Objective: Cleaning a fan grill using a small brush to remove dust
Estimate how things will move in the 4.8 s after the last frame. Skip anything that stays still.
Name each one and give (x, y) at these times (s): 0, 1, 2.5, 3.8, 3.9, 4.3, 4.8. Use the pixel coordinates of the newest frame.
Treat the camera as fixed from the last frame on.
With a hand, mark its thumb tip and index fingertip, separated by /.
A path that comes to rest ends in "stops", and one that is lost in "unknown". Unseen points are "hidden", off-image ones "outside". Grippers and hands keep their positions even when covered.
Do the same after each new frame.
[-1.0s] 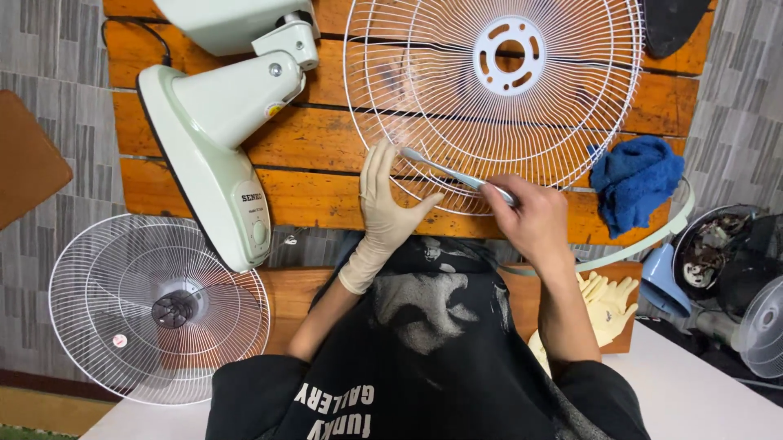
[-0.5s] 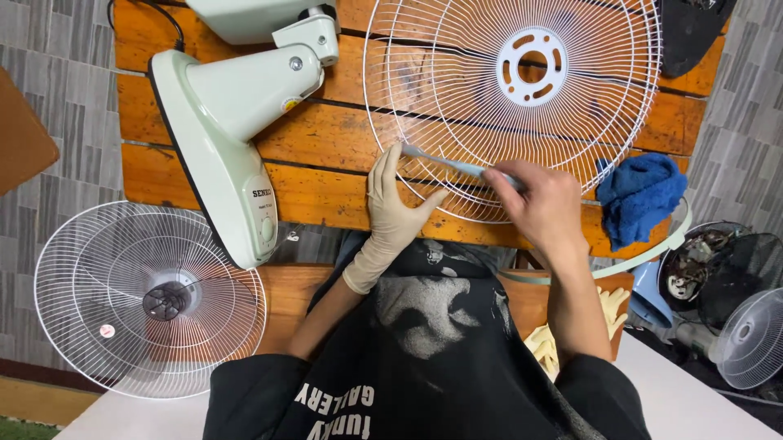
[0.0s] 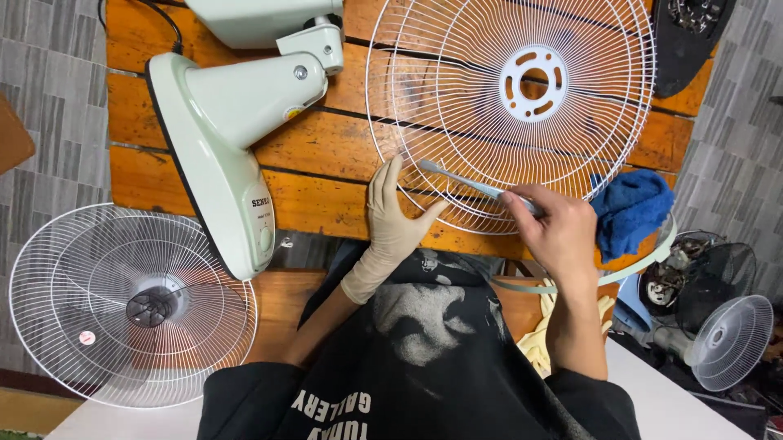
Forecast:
light blue toothbrush: (477, 186) (538, 169) (580, 159) (557, 88) (583, 90) (538, 152) (582, 85)
left hand: (447, 203)/(397, 157) (445, 199)/(412, 163) (479, 117)/(477, 93) stops
right hand: (505, 199)/(504, 194) (561, 195)/(557, 196) (569, 195)/(576, 172) (554, 128)/(556, 99) (582, 131)/(586, 101) (545, 191)/(543, 168) (580, 125)/(583, 96)

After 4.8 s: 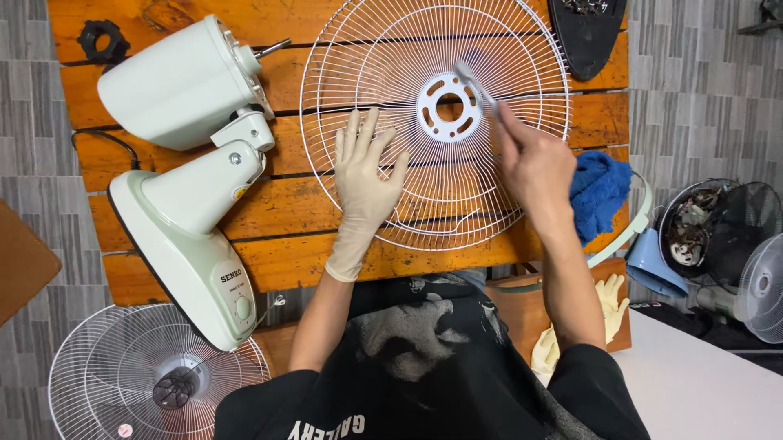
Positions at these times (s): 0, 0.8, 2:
light blue toothbrush: (487, 100) (434, 115) (474, 87)
left hand: (408, 152)/(396, 131) (392, 151)/(385, 117) (385, 151)/(385, 118)
right hand: (498, 135)/(492, 108) (455, 141)/(446, 119) (487, 121)/(482, 95)

